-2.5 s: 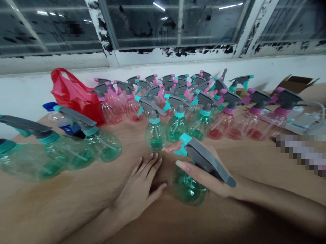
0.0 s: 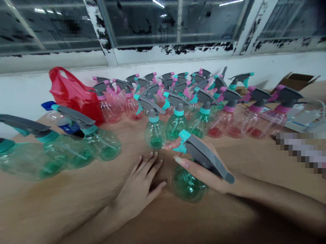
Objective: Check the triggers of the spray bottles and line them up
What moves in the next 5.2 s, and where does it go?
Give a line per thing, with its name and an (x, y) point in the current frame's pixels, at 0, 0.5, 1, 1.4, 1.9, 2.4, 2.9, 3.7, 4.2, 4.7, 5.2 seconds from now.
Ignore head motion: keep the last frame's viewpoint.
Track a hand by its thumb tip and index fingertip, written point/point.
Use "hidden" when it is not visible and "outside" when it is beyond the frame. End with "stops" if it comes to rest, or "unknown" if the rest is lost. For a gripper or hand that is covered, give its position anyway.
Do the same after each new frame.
green spray bottle with grey trigger head: (192, 171) (192, 171) (192, 171) (191, 170) (192, 170) (192, 170) (191, 170) (193, 171) (189, 172) (148, 171) (136, 153)
left hand: (164, 183)/(163, 162) (164, 182)/(163, 163) (163, 182)/(162, 162) (163, 181)/(163, 162) (163, 182)/(162, 163) (163, 182)/(162, 163) (163, 182)/(163, 164) (163, 182)/(163, 161) (165, 186)/(164, 164) (153, 191)/(141, 159) (131, 174)/(124, 154)
right hand: (178, 165)/(173, 153) (177, 162)/(173, 152) (178, 165)/(174, 154) (178, 163)/(173, 153) (177, 162)/(173, 152) (177, 162)/(173, 152) (177, 164)/(173, 153) (179, 166)/(171, 151) (175, 168)/(167, 149) (117, 166)/(119, 151) (121, 159)/(130, 143)

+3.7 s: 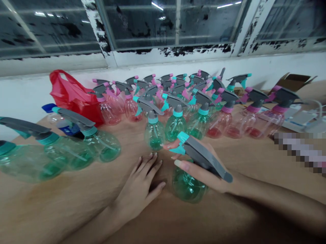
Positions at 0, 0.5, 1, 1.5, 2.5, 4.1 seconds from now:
green spray bottle with grey trigger head: (191, 171) (188, 173) (147, 171) (136, 154) (128, 133) (128, 133)
green spray bottle with grey trigger head: (154, 127) (154, 127) (154, 127) (154, 127) (154, 127) (230, 181)
left hand: (162, 183)/(162, 162) (164, 187)/(163, 165) (153, 192)/(140, 160) (131, 175)/(123, 155) (120, 199)/(124, 180) unknown
right hand: (177, 167)/(170, 152) (173, 169)/(166, 150) (117, 167)/(119, 152) (121, 160)/(130, 144) (129, 148)/(133, 136) (215, 179)/(200, 152)

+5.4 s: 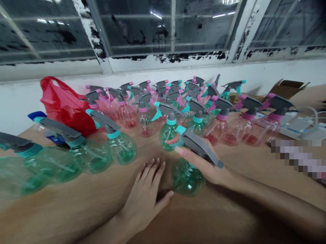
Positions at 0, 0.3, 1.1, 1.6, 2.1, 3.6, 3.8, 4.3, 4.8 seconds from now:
right hand: (177, 154)/(173, 150) (178, 154)/(172, 148) (178, 153)/(173, 148) (179, 152)/(173, 147) (182, 151)/(180, 155) (182, 153)/(176, 148) stops

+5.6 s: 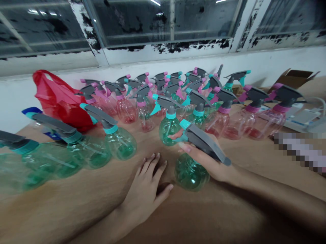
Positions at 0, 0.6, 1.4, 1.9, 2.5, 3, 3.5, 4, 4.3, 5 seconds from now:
green spray bottle with grey trigger head: (194, 161) (194, 159) (194, 159) (195, 159) (196, 161) (186, 161) (180, 161) (143, 140) (144, 134) (145, 131)
left hand: (170, 184)/(167, 163) (170, 184)/(167, 164) (170, 184)/(167, 163) (169, 184)/(166, 163) (170, 184)/(166, 163) (170, 184)/(166, 163) (161, 196)/(159, 174) (147, 193)/(148, 175) (146, 193)/(147, 175) (144, 189)/(146, 174)
right hand: (182, 147)/(176, 142) (182, 146)/(176, 140) (182, 146)/(175, 140) (181, 143)/(182, 148) (180, 148)/(174, 138) unknown

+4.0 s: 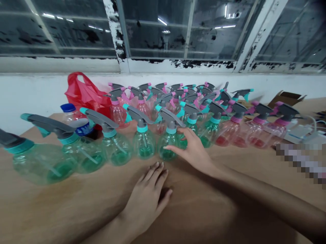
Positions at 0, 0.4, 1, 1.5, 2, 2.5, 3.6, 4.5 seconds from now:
green spray bottle with grey trigger head: (170, 138) (169, 133) (170, 131) stops
green spray bottle with grey trigger head: (190, 125) (190, 125) (190, 125) (190, 129) (201, 145) (220, 190) (214, 169) (224, 162)
left hand: (169, 189)/(168, 173) (168, 189)/(168, 173) (166, 185)/(167, 171) (167, 180)/(170, 173) (187, 177)/(183, 155) (216, 211)/(208, 172) (203, 196)/(194, 162) (196, 192)/(188, 166)
right hand: (168, 147)/(175, 132) (164, 141)/(173, 127) (198, 134)/(200, 127) (187, 134)/(194, 123) (200, 154)/(205, 139) (240, 215)/(217, 172) (208, 157)/(196, 145) (210, 153)/(201, 146)

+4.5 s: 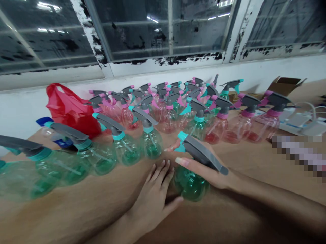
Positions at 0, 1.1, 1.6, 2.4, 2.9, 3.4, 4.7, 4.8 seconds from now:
right hand: (179, 162)/(174, 153) (182, 160)/(180, 161) (181, 162)/(174, 150) (182, 159)/(174, 152) (183, 161)/(173, 153) (182, 160)/(172, 151) (183, 161)/(174, 154) (182, 161)/(174, 154)

